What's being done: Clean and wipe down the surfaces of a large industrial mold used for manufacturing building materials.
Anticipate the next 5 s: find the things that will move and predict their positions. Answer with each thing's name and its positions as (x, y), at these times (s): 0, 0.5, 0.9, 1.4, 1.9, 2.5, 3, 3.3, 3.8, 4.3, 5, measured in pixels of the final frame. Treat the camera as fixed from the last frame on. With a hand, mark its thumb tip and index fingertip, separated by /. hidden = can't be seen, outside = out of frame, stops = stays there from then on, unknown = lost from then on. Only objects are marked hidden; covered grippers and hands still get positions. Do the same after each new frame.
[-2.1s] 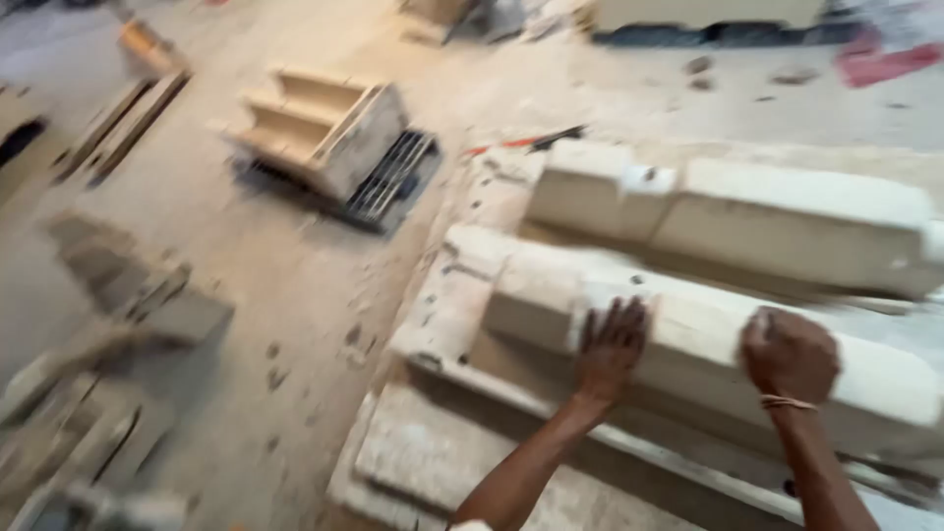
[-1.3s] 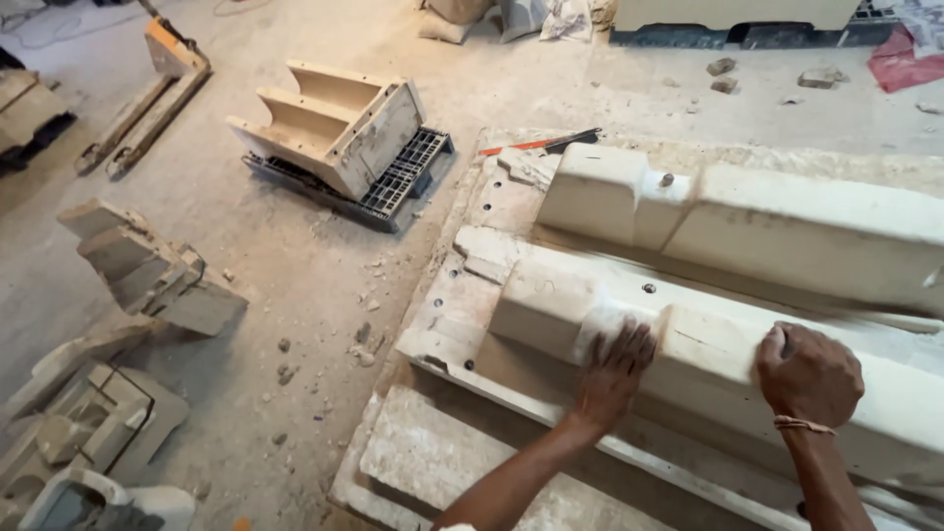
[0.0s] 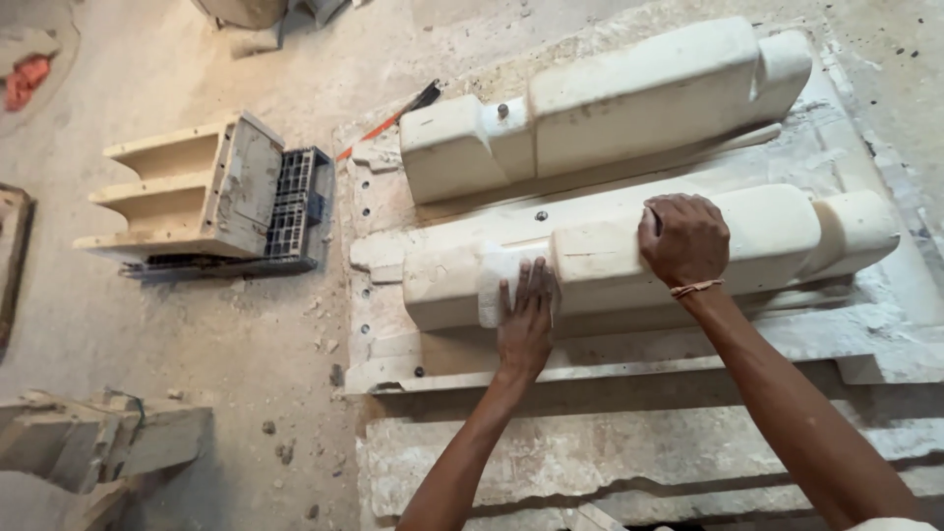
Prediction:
small white sanding mesh sheet: (510, 288) (527, 262) (532, 270) (545, 265) (527, 259) (537, 274) (549, 280) (529, 276) (525, 277) (524, 262) (518, 313)
left hand: (538, 317)/(545, 268) (540, 270)/(543, 240) (539, 293)/(542, 263) (567, 252)/(566, 280) (571, 271)/(562, 258) (552, 302)/(550, 293) (559, 307)/(557, 286) (566, 273)/(563, 247) (559, 289)/(550, 263) (564, 276)/(560, 271) (553, 327)/(552, 300)
right hand: (648, 213)/(650, 204) (656, 221)/(653, 219) (663, 221)/(666, 220) (668, 332)/(639, 269) (634, 236)/(643, 194) (656, 226)/(672, 228) (661, 227)/(674, 228) (661, 224)/(674, 227) (659, 224)/(671, 225) (656, 223)/(671, 227) (652, 217)/(671, 227)

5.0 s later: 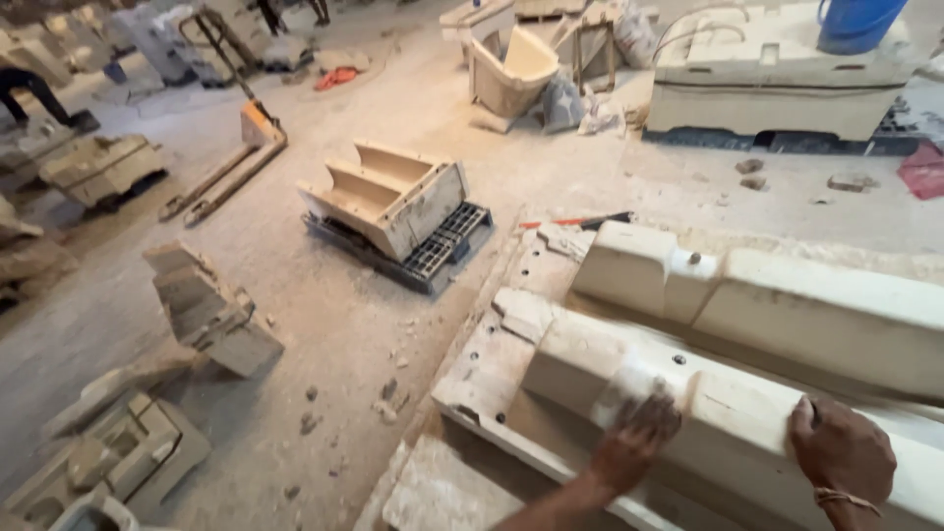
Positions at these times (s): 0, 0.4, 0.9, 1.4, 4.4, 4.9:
left hand: (656, 434)/(672, 408) (667, 439)/(681, 399) (668, 423)/(679, 390) (653, 438)/(675, 402) (641, 443)/(659, 401) (650, 439)/(667, 406)

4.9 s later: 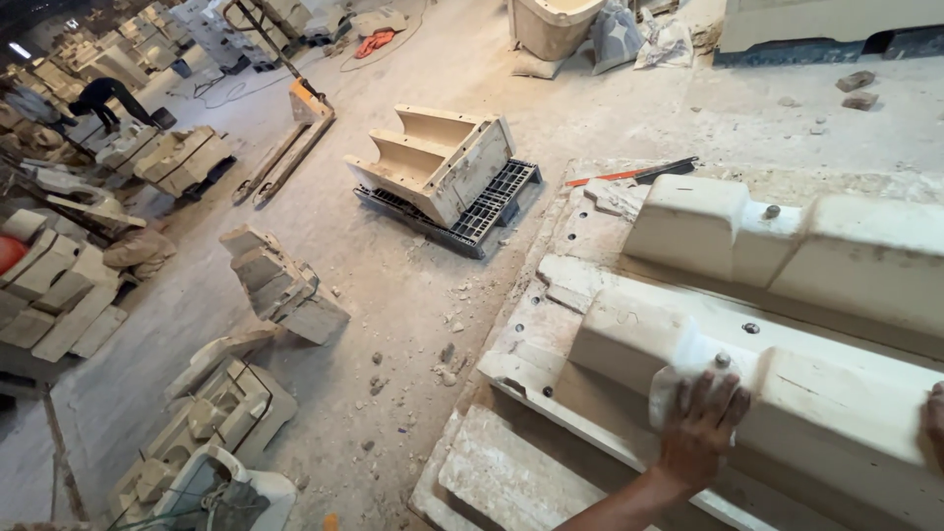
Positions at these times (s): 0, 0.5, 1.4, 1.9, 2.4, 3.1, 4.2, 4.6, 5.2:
small white sanding mesh sheet: (684, 398) (685, 381) (683, 382) (693, 370) (688, 362) (697, 363) (691, 349) (695, 343) (718, 344)
left hand: (720, 425)/(741, 390) (720, 410)/(743, 377) (713, 413)/(733, 381) (714, 407)/(740, 371) (719, 396)/(729, 354) (717, 390)/(741, 357) (729, 379)/(751, 345) (742, 365)/(751, 327) (729, 385)/(739, 354)

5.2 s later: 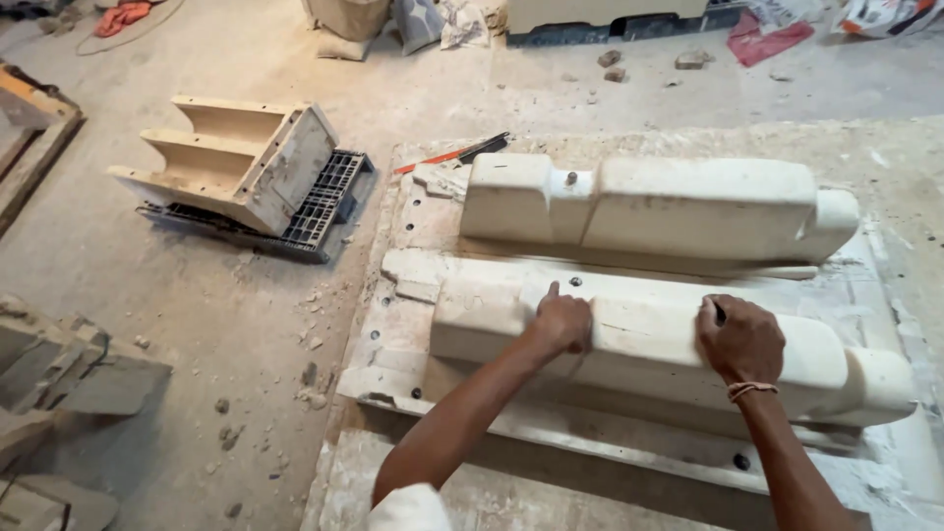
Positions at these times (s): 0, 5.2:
small white sanding mesh sheet: (558, 313) (563, 365)
left hand: (572, 348)/(575, 317) (604, 408)/(598, 356)
right hand: (707, 303)/(710, 303) (739, 326)/(740, 333)

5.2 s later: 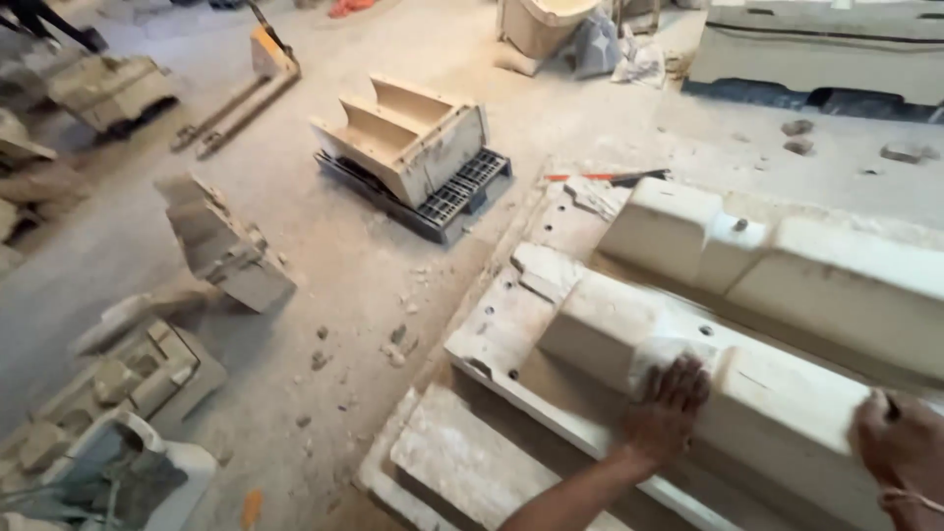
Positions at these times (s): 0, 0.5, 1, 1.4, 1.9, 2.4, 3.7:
small white sanding mesh sheet: (661, 369) (654, 369) (653, 354) (651, 346) (647, 353) (641, 362) (638, 305)
left hand: (690, 426)/(702, 370) (676, 414)/(688, 368) (674, 404)/(684, 355) (675, 400)/(685, 357) (671, 405)/(692, 368) (660, 412)/(675, 368) (641, 342)/(648, 300)

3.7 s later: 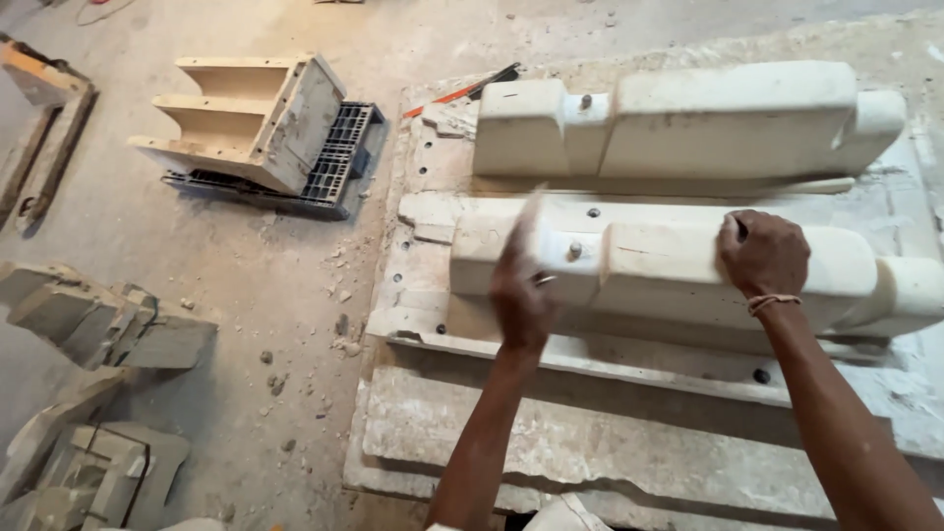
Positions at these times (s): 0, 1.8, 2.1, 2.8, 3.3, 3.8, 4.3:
small white sanding mesh sheet: (527, 233) (567, 224) (575, 243) (519, 282) (560, 283) (556, 283) (532, 287)
left hand: (543, 267)/(534, 225) (609, 255)/(593, 239) (594, 286)/(600, 251) (540, 288)/(550, 246) (600, 306)/(597, 261) (580, 302)/(580, 259) (533, 304)/(510, 270)

